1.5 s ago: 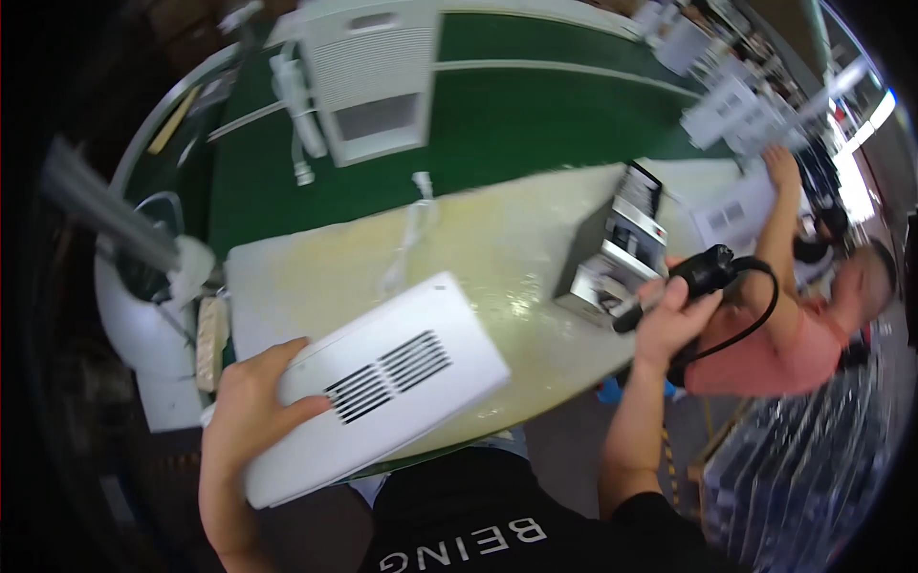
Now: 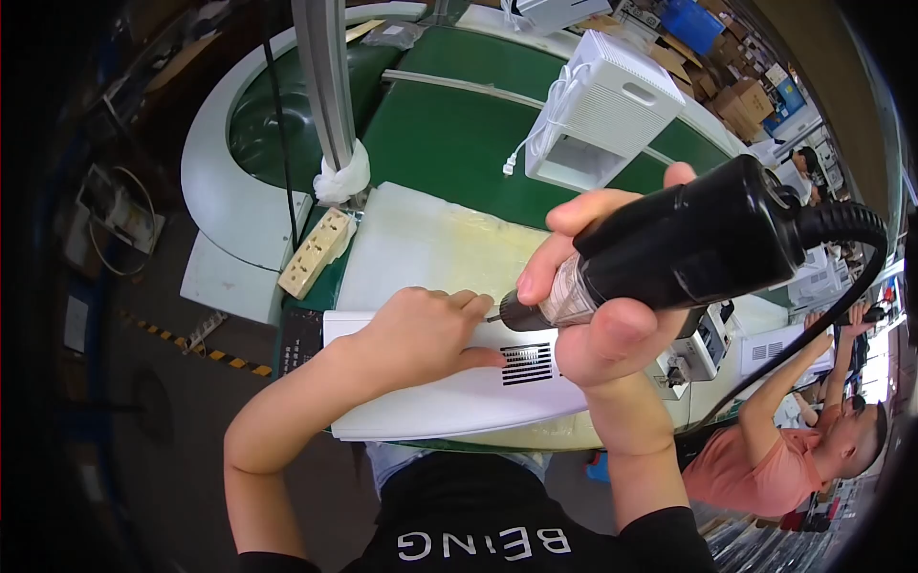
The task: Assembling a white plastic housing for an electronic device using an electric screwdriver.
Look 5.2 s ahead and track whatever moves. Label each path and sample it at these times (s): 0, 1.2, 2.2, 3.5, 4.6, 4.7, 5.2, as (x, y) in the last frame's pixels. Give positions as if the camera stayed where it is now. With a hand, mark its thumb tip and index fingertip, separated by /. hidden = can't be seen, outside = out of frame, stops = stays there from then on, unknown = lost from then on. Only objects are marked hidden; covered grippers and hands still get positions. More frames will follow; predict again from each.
white plastic appliance housing with cord: (456, 381) (524, 380) (560, 391) (630, 350) (626, 347) (628, 347) (636, 348)
black electric screwdriver: (653, 255) (740, 422) hidden (903, 246) (894, 220) (889, 210) (848, 174)
left hand: (489, 363)/(463, 317) (425, 392)/(422, 353) (663, 335)/(612, 250) (690, 272)/(667, 254) (684, 311)/(653, 247) (689, 310)/(657, 247) (694, 313)/(663, 249)
right hand: (662, 330)/(669, 145) (824, 417)/(814, 322) unknown

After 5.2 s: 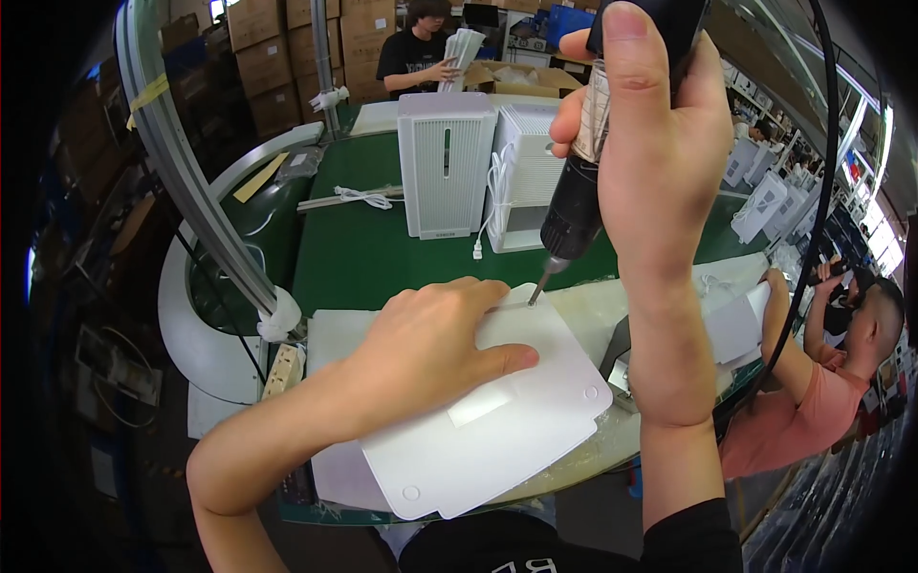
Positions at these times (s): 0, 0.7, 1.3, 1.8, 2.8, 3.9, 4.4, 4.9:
white plastic appliance housing with cord: (485, 407) (463, 392) (467, 411) (467, 407) (464, 391) (449, 435) stops
black electric screwdriver: (605, 129) (719, 350) (785, 276) (330, 175) (764, 324) (513, 295) (446, 287) (444, 295)
left hand: (529, 358)/(494, 308) (344, 396)/(338, 335) (380, 407)/(374, 349) (395, 398)/(384, 345) (325, 383)/(353, 371) (445, 417)/(429, 380) (450, 417)/(432, 379) (444, 419)/(423, 385)
right hand: (632, 8)/(620, 32) (714, 339)/(739, 329) (893, 234)/(829, 174) unknown

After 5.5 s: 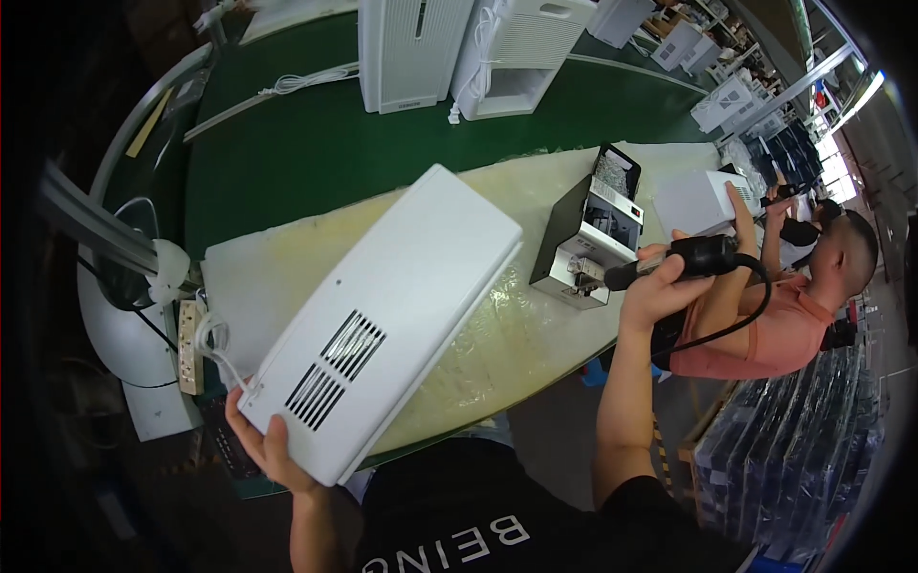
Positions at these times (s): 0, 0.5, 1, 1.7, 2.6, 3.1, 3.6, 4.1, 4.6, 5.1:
white plastic appliance housing with cord: (382, 324) (372, 334) (344, 376) (356, 372) (394, 313) (357, 351) (350, 386) (344, 386) (340, 400) (391, 322)
black electric screwdriver: (671, 264) (599, 319) (134, 344) (229, 332) (670, 268) (562, 399) (182, 402) (192, 364) (137, 410) (588, 287)
left hand: (273, 422)/(242, 383) (322, 390)/(280, 360) (331, 384)/(287, 354) (329, 385)/(287, 351) (306, 390)/(270, 350) (338, 386)/(294, 352) (342, 382)/(296, 352) (339, 383)/(295, 351) (341, 385)/(295, 355) (356, 408)/(319, 350)
right hand: (680, 253)/(701, 243) (783, 383)/(690, 118) (117, 441)/(166, 126) (193, 518)/(310, 44) (674, 259)/(704, 250) outside/(801, 210) unknown

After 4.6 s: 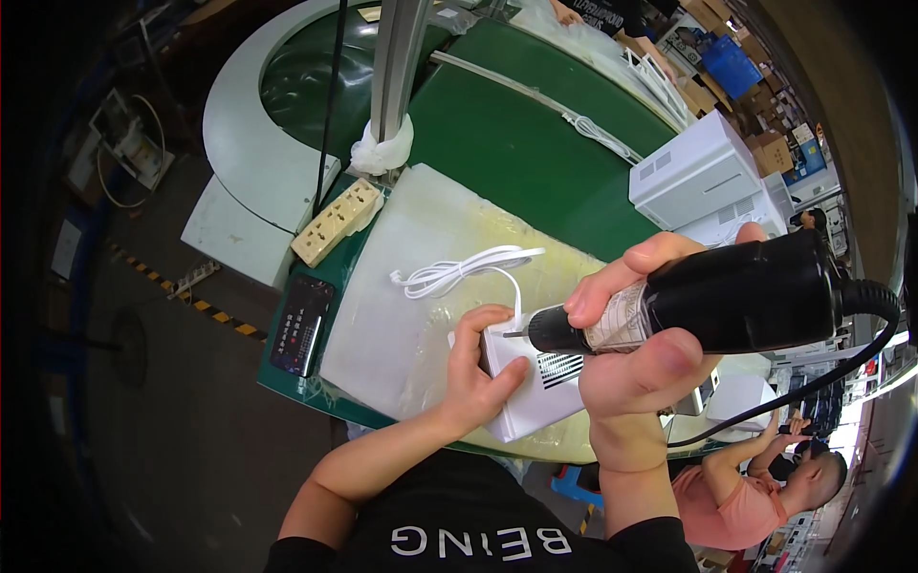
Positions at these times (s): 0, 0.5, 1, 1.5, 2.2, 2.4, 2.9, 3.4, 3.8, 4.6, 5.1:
white plastic appliance housing with cord: (562, 375) (581, 344) (638, 191) (664, 151) (674, 166) stops
black electric screwdriver: (681, 304) (775, 379) (740, 401) (676, 307) (644, 318) (637, 321) stops
left hand: (523, 362)/(505, 315) (478, 384)/(479, 319) (578, 187)/(568, 188) (641, 95)/(628, 101) (419, 414)/(417, 416) (317, 520)/(297, 506) (309, 566)/(297, 560) outside/(320, 571) outside outside/(321, 568) (478, 358)/(460, 371)
right hand: (721, 353)/(732, 209) (842, 408)/(842, 331) (773, 423)/(783, 386) (696, 288)/(687, 282) (642, 278)/(665, 279) (606, 270)/(625, 249) (523, 315)/(526, 280) (522, 314)/(525, 282) (525, 311)/(530, 279) stops

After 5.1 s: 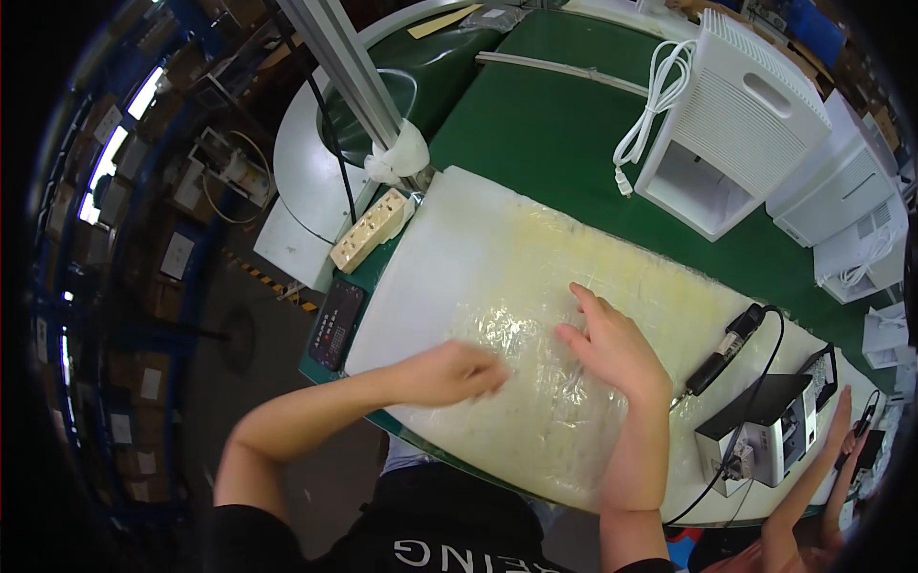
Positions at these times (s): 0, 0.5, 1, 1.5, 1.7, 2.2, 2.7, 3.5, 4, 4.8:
left hand: (494, 383)/(478, 394) (606, 238)/(603, 263) (623, 252)/(612, 266) (611, 268)/(615, 252) (606, 272)/(609, 253) (595, 269)/(598, 257) (583, 258)/(589, 250) (526, 204)/(598, 198) (523, 205)/(591, 193) (534, 207)/(598, 198)
right hand: (564, 328)/(578, 288) (583, 322)/(597, 290) (599, 307)/(606, 286) (621, 251)/(615, 234) (618, 253)/(606, 237) (611, 248)/(595, 238) (599, 244)/(589, 228) (636, 249)/(588, 214) stops

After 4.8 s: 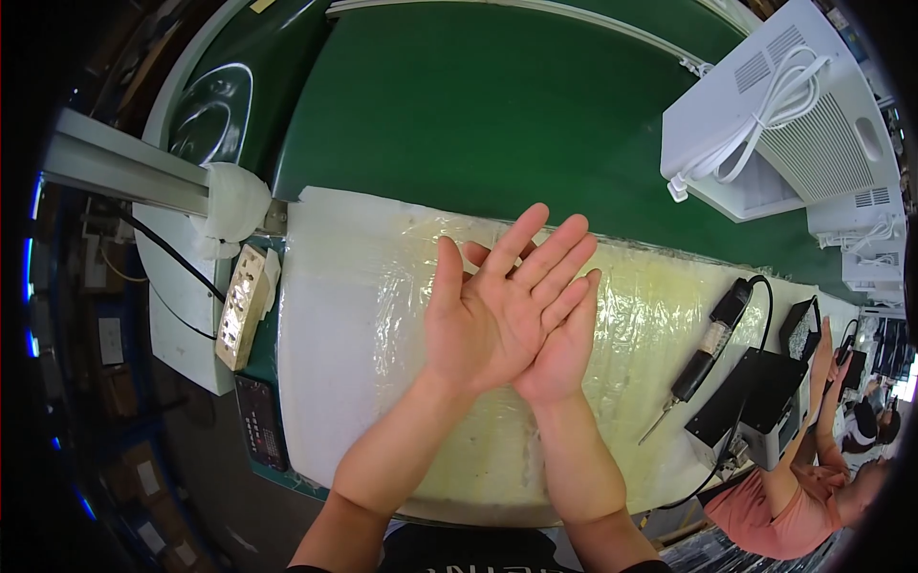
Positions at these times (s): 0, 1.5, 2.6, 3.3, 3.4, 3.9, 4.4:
left hand: (443, 238)/(541, 204) (410, 234)/(526, 190) (536, 343)/(571, 359) (554, 316)/(572, 334) (554, 315)/(573, 326) (555, 314)/(578, 308) (556, 306)/(578, 305)
right hand: (596, 270)/(519, 228) (630, 272)/(603, 240) (532, 324)/(493, 395) (538, 303)/(517, 382) (533, 297)/(512, 380) (541, 295)/(518, 363) (538, 296)/(509, 340)

